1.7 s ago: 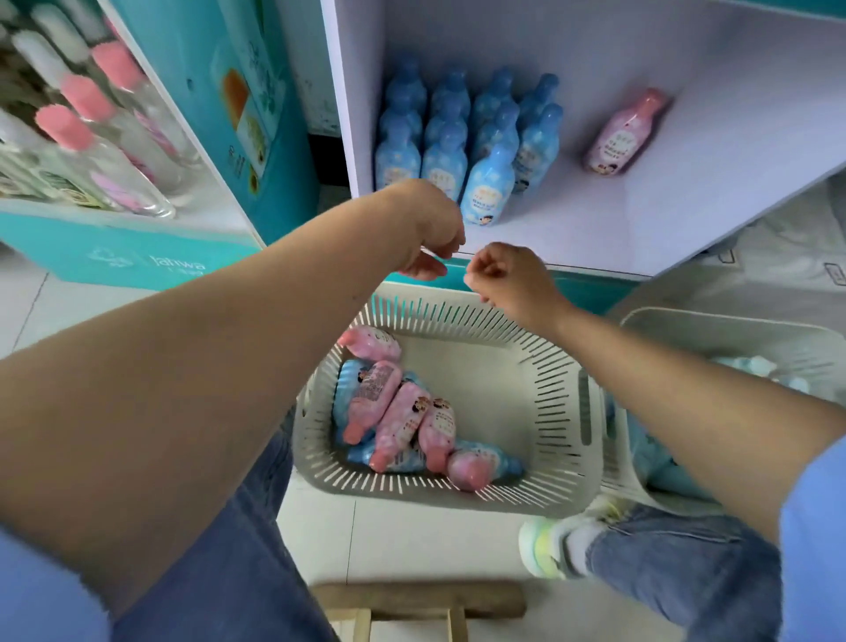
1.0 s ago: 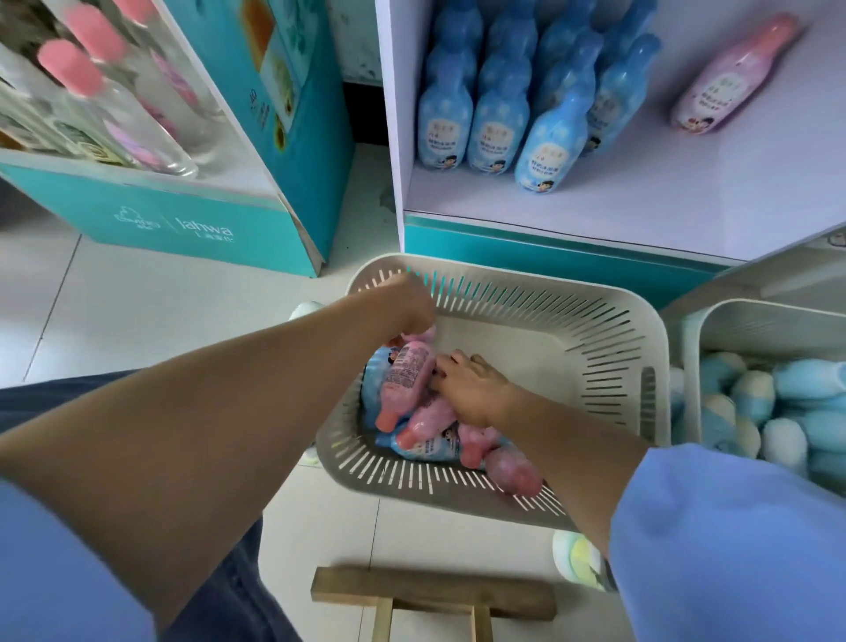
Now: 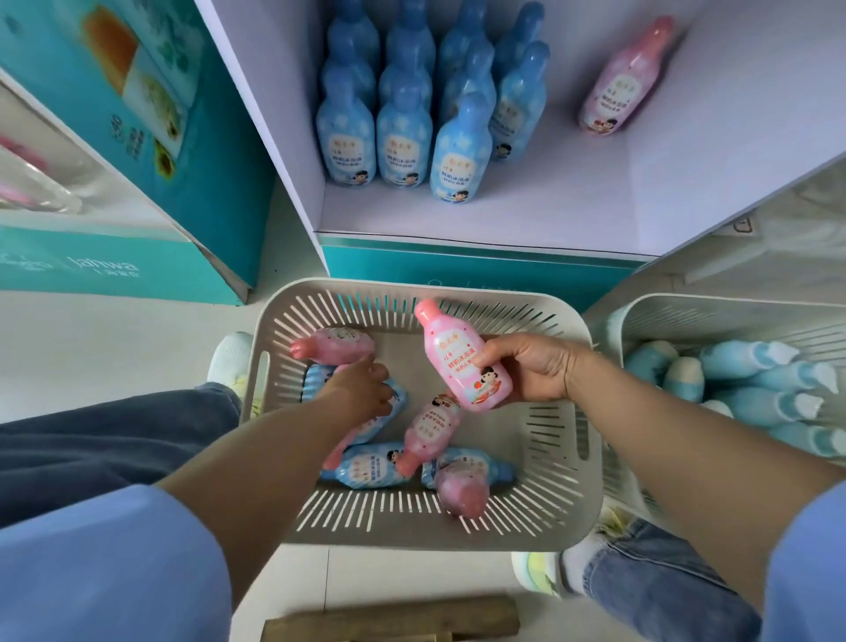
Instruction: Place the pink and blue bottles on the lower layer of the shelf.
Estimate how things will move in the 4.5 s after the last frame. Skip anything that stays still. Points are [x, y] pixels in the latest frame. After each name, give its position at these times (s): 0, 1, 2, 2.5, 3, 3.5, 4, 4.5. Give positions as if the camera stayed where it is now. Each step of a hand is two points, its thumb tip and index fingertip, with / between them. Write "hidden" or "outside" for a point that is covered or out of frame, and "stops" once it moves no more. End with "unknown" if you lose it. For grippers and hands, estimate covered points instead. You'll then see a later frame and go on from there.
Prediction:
pink bottle: [463, 357] [744, 262] [649, 127] [633, 115] [650, 117] [644, 122] [638, 128] [638, 128]
pink bottle: [346, 434] [515, 334] [568, 130] [584, 80] [584, 91] [612, 92] [610, 79] [576, 83]
left hand: [343, 415]/[379, 403] [547, 350]/[557, 342] [616, 146]/[556, 125] [637, 97]/[557, 71] [641, 99]/[547, 75] [650, 182]/[555, 103] [534, 107]/[541, 80] [507, 115]/[524, 96]
right hand: [481, 382]/[449, 368] [747, 244]/[626, 208] [612, 143]/[647, 121] [639, 103]/[670, 91] [680, 101]/[685, 75] [555, 53]/[592, 68] [612, 39]/[627, 31] [594, 41]/[598, 33]

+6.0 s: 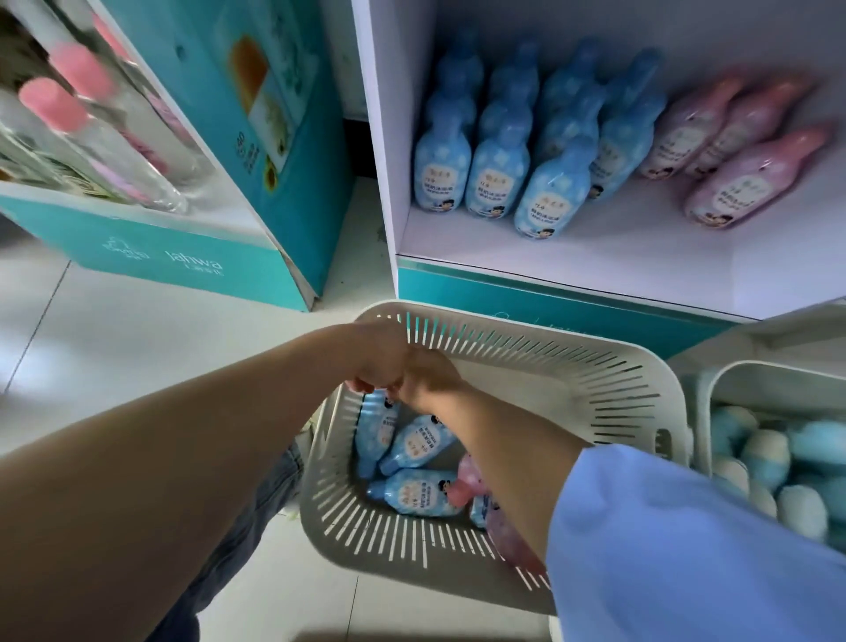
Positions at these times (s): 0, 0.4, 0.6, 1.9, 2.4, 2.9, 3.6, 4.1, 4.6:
pink bottle: hidden [488, 383] [530, 376] [548, 372] [671, 322] [747, 178] [681, 176] [705, 172] [705, 172]
blue bottle: [419, 443] [419, 443] [419, 443] [423, 447] [486, 399] [677, 256] [633, 141] [661, 162] [687, 210]
left hand: [387, 375]/[386, 385] [424, 397]/[427, 399] [478, 418]/[469, 417] [463, 429]/[458, 416] [518, 412]/[516, 354] [705, 289]/[638, 262] [663, 184]/[605, 150] [699, 212]/[653, 177] [583, 238]/[590, 219]
right hand: [391, 376]/[386, 366] [473, 401]/[471, 392] [518, 395]/[512, 359] [538, 383]/[540, 350] [673, 302]/[695, 280] [753, 140]/[776, 134] [716, 115]/[738, 131] [800, 30]/[756, 94] [698, 156]/[719, 153]

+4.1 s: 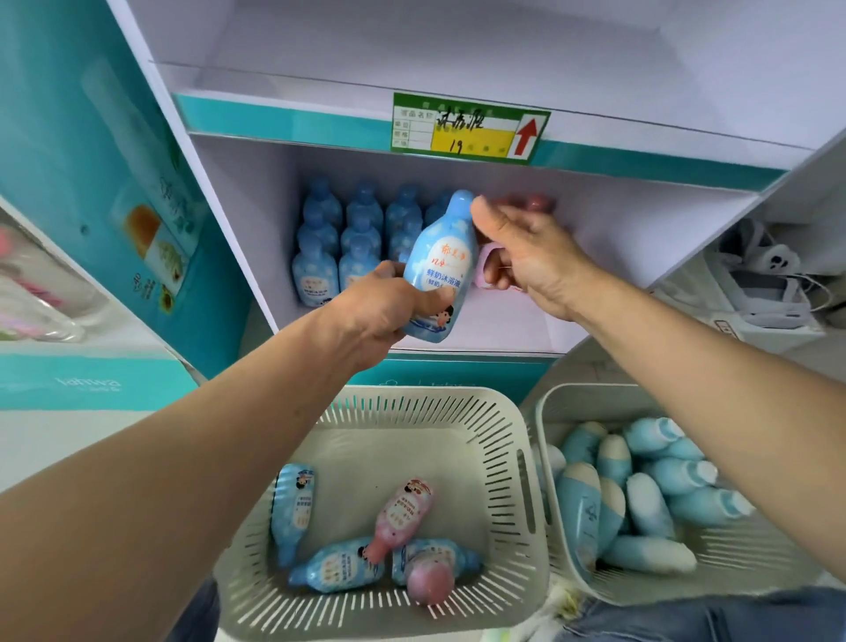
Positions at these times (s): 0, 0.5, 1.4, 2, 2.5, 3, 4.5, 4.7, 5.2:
pink bottle: [400, 516] [400, 516] [400, 516] [400, 516] [391, 527] [404, 448] [584, 272] [568, 264] [536, 279]
blue bottle: [440, 269] [479, 291] [451, 278] stops
blue bottle: [292, 510] [292, 510] [292, 510] [292, 510] [292, 510] [292, 530] [445, 413] [463, 371] [452, 300]
left hand: [456, 300]/[435, 279] [399, 322]/[407, 308] [384, 326]/[399, 318] [337, 453]/[345, 449] [315, 449]/[323, 442] [312, 498]/[318, 482] [471, 444]/[439, 374] [492, 400]/[451, 342] [489, 323]/[440, 285]
right hand: [472, 206]/[466, 234] [466, 261]/[485, 255] [462, 253]/[471, 236] [405, 504]/[379, 482] [385, 542]/[386, 510] [407, 474]/[394, 433] [551, 269]/[596, 248] [540, 261]/[587, 245] [518, 282]/[563, 261]

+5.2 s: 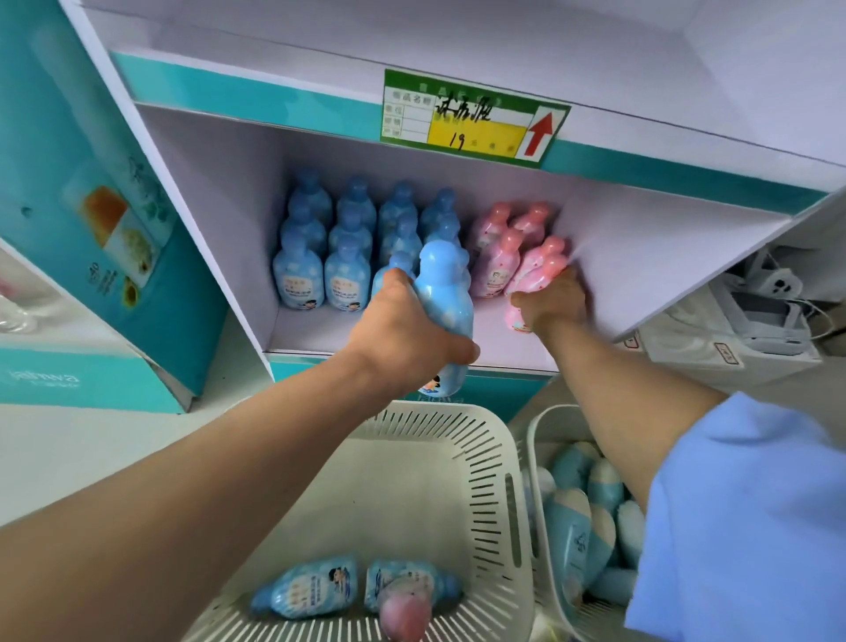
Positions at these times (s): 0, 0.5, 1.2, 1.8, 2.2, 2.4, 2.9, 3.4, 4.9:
pink bottle: [404, 612] [404, 612] [404, 612] [404, 612] [404, 612] [404, 612] [403, 611] [402, 554] [391, 461]
blue bottle: [443, 315] [444, 325] [400, 332] [327, 299] [302, 278] [299, 283] [292, 295] stops
blue bottle: [308, 589] [308, 589] [308, 589] [308, 589] [308, 589] [308, 589] [308, 589] [308, 589] [336, 589]
left hand: [484, 342]/[432, 295] [483, 351]/[431, 302] [443, 367]/[382, 303] [283, 405]/[298, 390] [221, 315]/[248, 306] [237, 316]/[266, 305] [309, 460]/[310, 459] [332, 481]/[336, 473] [329, 597]/[342, 555]
right hand: [515, 293]/[564, 273] [542, 295]/[582, 277] [363, 271]/[408, 286] [310, 284]/[328, 269] [283, 280]/[291, 276] [289, 286]/[297, 262] [401, 615]/[371, 604] [399, 592]/[390, 563] [379, 438]/[386, 443]

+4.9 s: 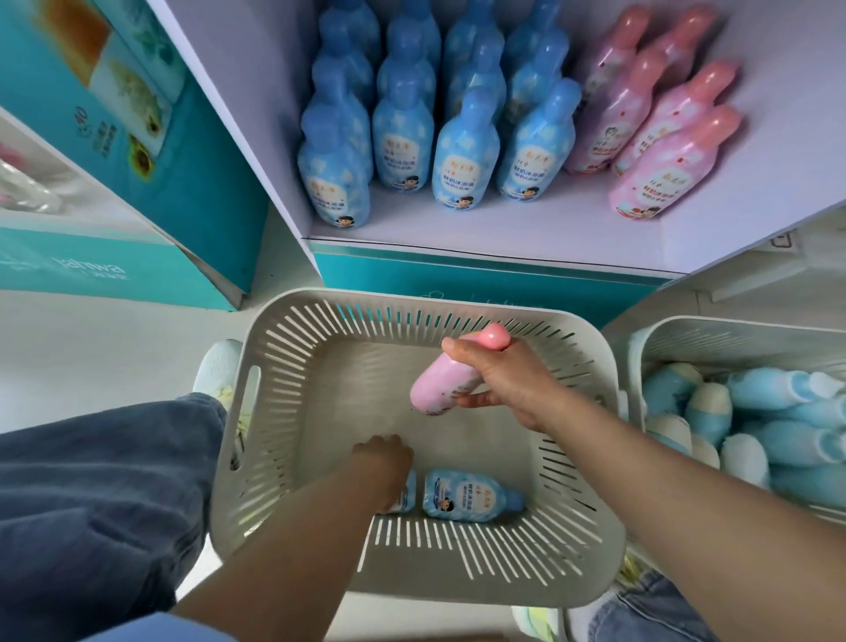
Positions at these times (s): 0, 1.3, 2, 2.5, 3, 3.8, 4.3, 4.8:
pink bottle: [455, 372] [735, 261] [638, 161] [610, 170] [606, 159] [613, 156] stops
blue bottle: [395, 491] [611, 353] [520, 66] [487, 101] [504, 130] [531, 291] [412, 181] [403, 179]
left hand: [388, 497]/[400, 459] [584, 394]/[600, 364] [527, 249]/[561, 122] [493, 243]/[500, 138] [498, 269]/[513, 165] [513, 444]/[493, 313] [303, 209]/[327, 208] [305, 207]/[326, 206]
right hand: [443, 345]/[450, 352] [736, 168]/[729, 209] [627, 84]/[667, 112] [600, 112]/[641, 142] [613, 113]/[649, 131] [485, 262]/[505, 219] [392, 176]/[414, 156] [393, 179]/[422, 139]

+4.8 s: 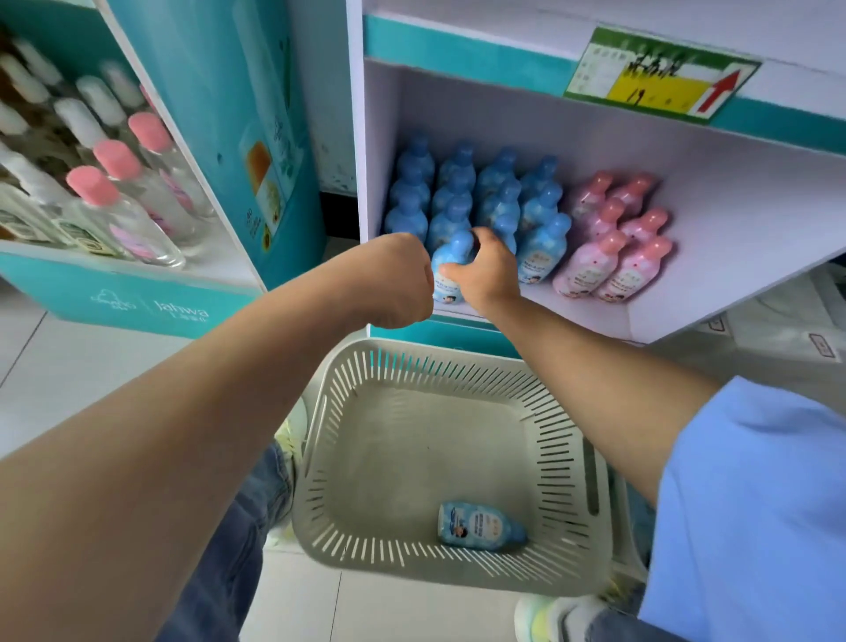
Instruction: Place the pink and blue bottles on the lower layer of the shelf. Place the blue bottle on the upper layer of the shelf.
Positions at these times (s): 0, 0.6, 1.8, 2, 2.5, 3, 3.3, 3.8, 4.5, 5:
blue bottle: [478, 527] [478, 527] [538, 311] [541, 280] [498, 282] stops
white slotted plastic basket: [453, 466] [453, 466] [453, 466] [453, 466] [453, 466] [453, 466] [453, 466] [453, 466] [336, 465] [175, 422]
white basket of teal bottles: [637, 516] [637, 516] [637, 516] [637, 516] [637, 516] [637, 516] [637, 516] [792, 517] [654, 500] [495, 467]
left hand: [424, 287]/[426, 286] [468, 415]/[474, 390] [485, 380]/[488, 378] [495, 353]/[499, 354] [469, 298]/[472, 304] [480, 308]/[482, 315] [521, 364]/[534, 374] [622, 485]/[622, 475] [485, 458]/[484, 440] [367, 428]/[366, 421]
right hand: [445, 266]/[464, 241] [475, 508]/[468, 484] [538, 328]/[565, 293] [544, 296]/[544, 249] [507, 290]/[496, 260] [535, 270]/[538, 228] [601, 384]/[594, 370] [664, 461]/[639, 451] [612, 455]/[600, 447] [537, 455]/[519, 434]

